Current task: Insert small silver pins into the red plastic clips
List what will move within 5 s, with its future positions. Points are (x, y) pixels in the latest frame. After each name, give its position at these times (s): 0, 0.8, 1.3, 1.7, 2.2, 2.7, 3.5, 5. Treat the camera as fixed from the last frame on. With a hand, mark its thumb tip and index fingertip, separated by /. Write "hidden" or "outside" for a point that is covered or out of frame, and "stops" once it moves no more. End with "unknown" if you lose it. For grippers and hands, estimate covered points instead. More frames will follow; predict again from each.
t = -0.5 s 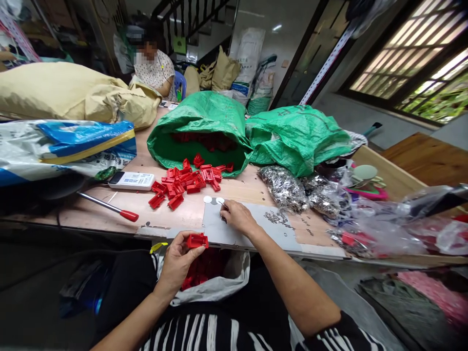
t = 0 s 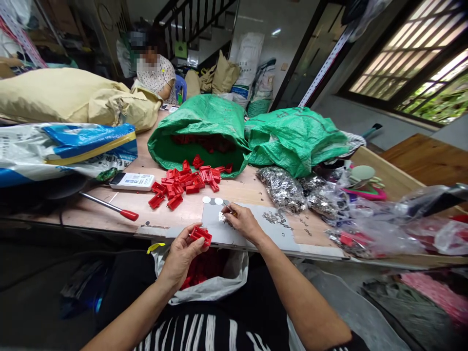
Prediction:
red plastic clip: (201, 236) (205, 234) (204, 234) (208, 232) (209, 232) (208, 233) (201, 245) (182, 215)
small silver pin: (223, 212) (216, 236) (220, 231) (216, 237) (216, 236) hidden hidden hidden
left hand: (204, 238)/(201, 225) (208, 236)/(206, 218) (212, 241)/(208, 226) (213, 240)/(216, 224) (213, 240)/(215, 224) (214, 241)/(215, 228) (196, 237)/(202, 237) (188, 242)/(181, 230)
right hand: (226, 214)/(222, 213) (218, 242)/(213, 244) (226, 237)/(218, 232) (223, 241)/(218, 238) (222, 240)/(216, 240) (219, 240)/(216, 239) (210, 252)/(203, 241) (181, 221)/(175, 216)

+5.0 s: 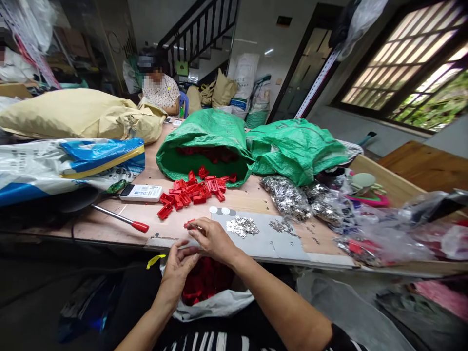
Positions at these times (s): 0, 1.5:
red plastic clip: (192, 226) (212, 255)
left hand: (198, 254)/(191, 241) (216, 257)/(214, 247)
right hand: (191, 232)/(185, 228) (258, 230)/(254, 229)

